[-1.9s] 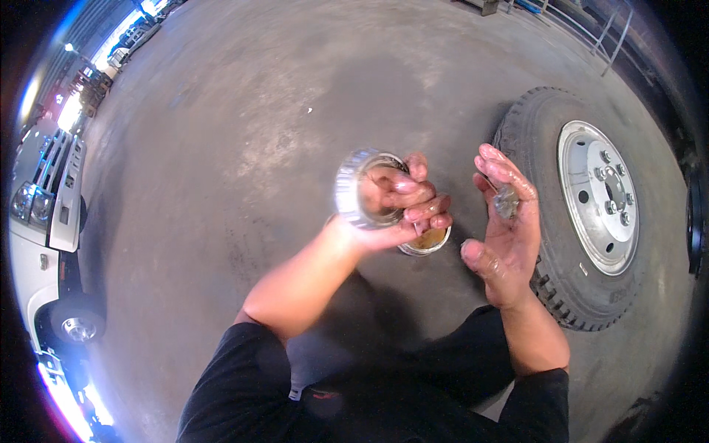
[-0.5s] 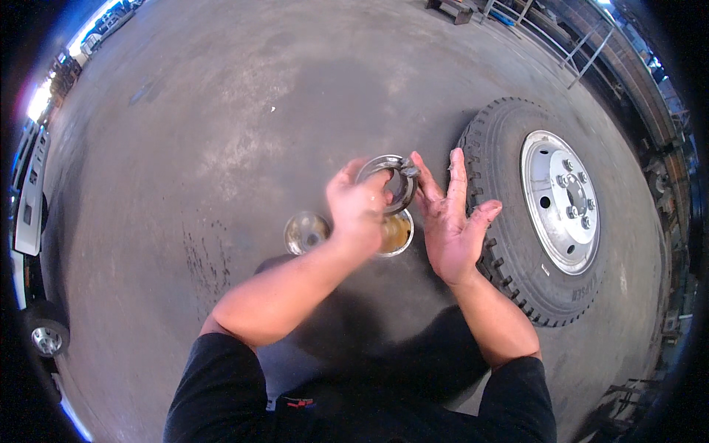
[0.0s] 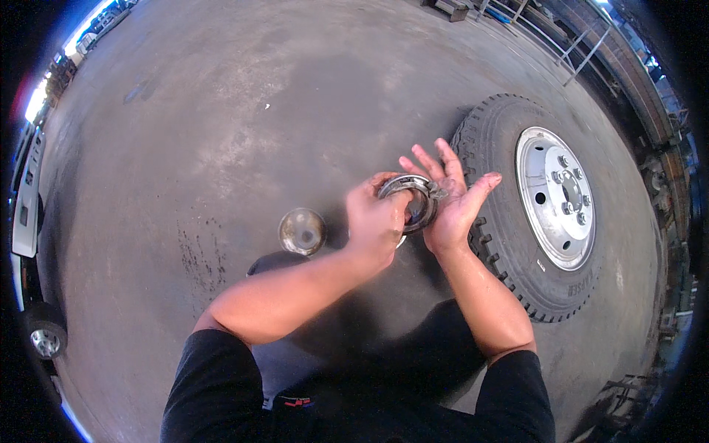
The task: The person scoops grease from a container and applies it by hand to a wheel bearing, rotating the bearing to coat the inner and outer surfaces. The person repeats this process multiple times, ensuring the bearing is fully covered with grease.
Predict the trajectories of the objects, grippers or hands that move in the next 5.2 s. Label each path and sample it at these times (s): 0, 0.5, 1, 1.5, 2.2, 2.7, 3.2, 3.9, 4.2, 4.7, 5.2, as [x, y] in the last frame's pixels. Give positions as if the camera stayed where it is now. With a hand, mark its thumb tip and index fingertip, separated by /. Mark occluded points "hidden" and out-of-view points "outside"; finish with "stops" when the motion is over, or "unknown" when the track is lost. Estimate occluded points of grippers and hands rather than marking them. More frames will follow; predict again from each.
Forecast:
steel wheel bearing: [407, 204] [411, 216] [406, 206] [409, 208] [405, 203] [402, 202] [396, 191] [413, 212] [413, 219] [406, 208] [404, 214]
left hand: [410, 191]/[407, 179] [414, 210]/[422, 194] [407, 198]/[407, 185] [413, 207]/[419, 186] [405, 200]/[412, 185] [399, 198]/[407, 190] [397, 178]/[391, 177] [416, 205]/[425, 188] [410, 211]/[417, 201] [406, 198]/[405, 191] [411, 206]/[421, 189]
right hand: [496, 173]/[436, 143] [466, 141]/[417, 145] [461, 152]/[399, 147] [468, 147]/[413, 146] [474, 175]/[428, 153] [418, 228]/[420, 205] [445, 231]/[434, 166] [431, 146]/[407, 145] [483, 136]/[432, 127] [465, 167]/[403, 140] [444, 136]/[408, 143]

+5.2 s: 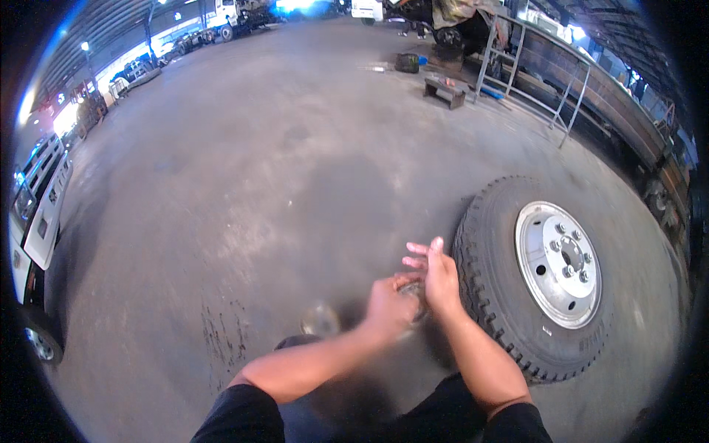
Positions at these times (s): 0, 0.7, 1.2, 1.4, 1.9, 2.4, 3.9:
steel wheel bearing: [412, 302] [414, 296] [415, 297] [414, 301] [413, 294] [404, 295] [400, 292]
left hand: [417, 295]/[426, 281] [411, 291]/[413, 281] [416, 294]/[425, 284] [412, 296]/[419, 287] [413, 291]/[417, 280] [405, 291]/[414, 280] [400, 289]/[400, 288]
right hand: [442, 236]/[415, 242] [456, 256]/[404, 250] [442, 244]/[407, 263] [464, 242]/[412, 246] [460, 252]/[412, 243] [450, 231]/[401, 238] [401, 302]/[411, 295]

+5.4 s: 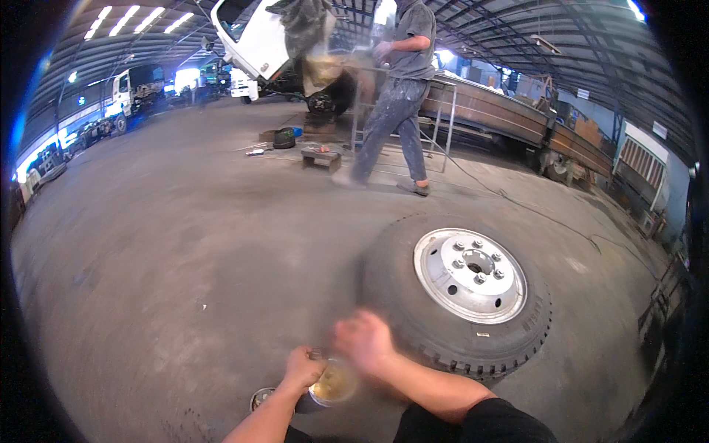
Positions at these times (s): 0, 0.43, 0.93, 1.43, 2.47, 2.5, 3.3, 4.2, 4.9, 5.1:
steel wheel bearing: [318, 363] [306, 355] [309, 353] [309, 358] [328, 360] [328, 360] [334, 357] [308, 343] [323, 354] [344, 358]
left hand: [323, 360]/[321, 353] [311, 354]/[308, 343] [315, 350]/[313, 343] [309, 348]/[305, 345] [324, 350]/[323, 352] [323, 351]/[322, 353] [333, 358]/[328, 347] [316, 342]/[325, 333] [324, 353]/[323, 343] [337, 357]/[336, 348]
right hand: [363, 311]/[352, 322] [357, 313]/[347, 325] [361, 312]/[344, 320] [358, 318]/[331, 318] [375, 333]/[319, 332] [374, 335]/[319, 334] [357, 319]/[331, 317] [397, 314]/[352, 301] [383, 321]/[348, 313] [377, 316]/[348, 314]

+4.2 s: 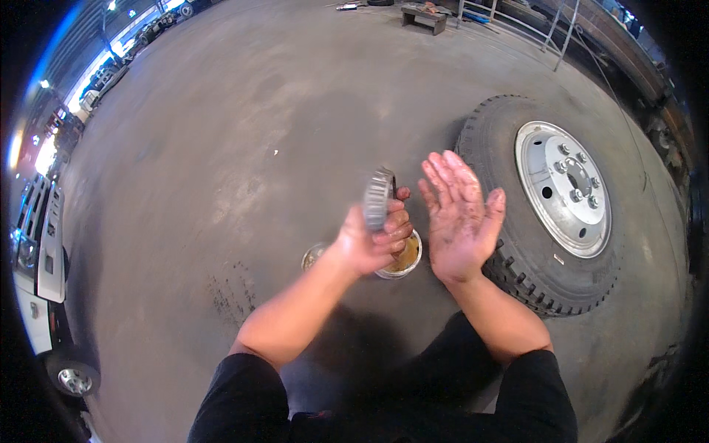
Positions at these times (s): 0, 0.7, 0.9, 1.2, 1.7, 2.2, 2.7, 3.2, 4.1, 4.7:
steel wheel bearing: [379, 199] [393, 217] [416, 228] [419, 234] [423, 244] [415, 239] [415, 231] [422, 247] [418, 236] [422, 245]
left hand: [389, 200]/[403, 191] [395, 216]/[397, 204] [409, 225]/[411, 213] [413, 236]/[427, 210] [413, 245]/[426, 234] [411, 243]/[425, 226] [409, 233]/[424, 213] [416, 245]/[433, 231] [413, 236]/[424, 220] [419, 246]/[425, 229]
right hand: [498, 192]/[447, 158] [478, 194]/[438, 173] [470, 187]/[435, 174] [440, 189]/[423, 176] [464, 164]/[403, 177] [459, 193]/[394, 178] [476, 177]/[414, 173] [450, 160]/[407, 181] [482, 180]/[420, 171] [468, 160]/[397, 170]

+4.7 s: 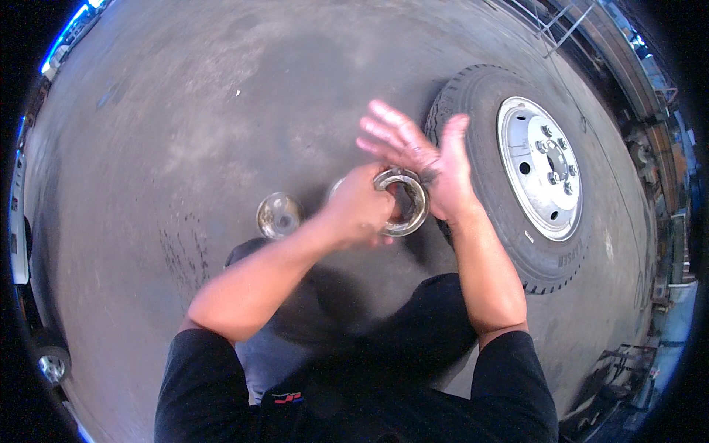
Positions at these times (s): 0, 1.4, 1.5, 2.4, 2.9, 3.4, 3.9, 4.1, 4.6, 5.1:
steel wheel bearing: [398, 203] [395, 199] [386, 187] [314, 191] [315, 205] [315, 203] [316, 198] [328, 200] [363, 191] [366, 180]
left hand: [395, 204]/[403, 184] [395, 206]/[399, 192] [389, 195]/[393, 187] [348, 208]/[406, 192] [372, 208]/[432, 185] [375, 160]/[429, 172] [373, 156]/[400, 173] [389, 183]/[408, 176] [378, 176]/[381, 165] [359, 169]/[367, 167]
right hand: [466, 115]/[377, 113] [454, 123]/[389, 169] [458, 129]/[392, 173] [497, 238]/[460, 176] [499, 249]/[469, 171] [458, 212]/[461, 138] [401, 238]/[438, 151] [369, 264]/[403, 158] [370, 234]/[396, 139] [379, 217]/[386, 142]

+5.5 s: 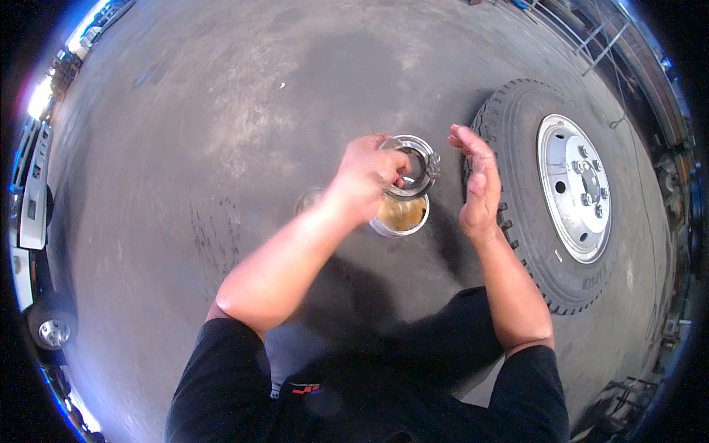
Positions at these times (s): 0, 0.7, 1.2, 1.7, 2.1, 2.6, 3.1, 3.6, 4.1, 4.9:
steel wheel bearing: [407, 167] [404, 167] [376, 130] [378, 137] [368, 134] [367, 132] [394, 157] [402, 174] [412, 183] [425, 171]
left hand: [405, 163]/[409, 153] [403, 159]/[406, 145] [369, 129]/[374, 127] [372, 137]/[376, 136] [371, 126]/[372, 124] [368, 126]/[369, 121] [390, 143]/[395, 146] [402, 156]/[395, 156] [414, 167]/[414, 168] [434, 163]/[434, 152]
right hand: [459, 171]/[457, 130] [456, 151]/[468, 114] [368, 213]/[391, 204] [365, 209]/[366, 207] [359, 202]/[355, 207] [363, 186]/[365, 202] [440, 169]/[449, 104] [415, 217]/[428, 153] [472, 214]/[441, 142] [508, 131]/[453, 113]

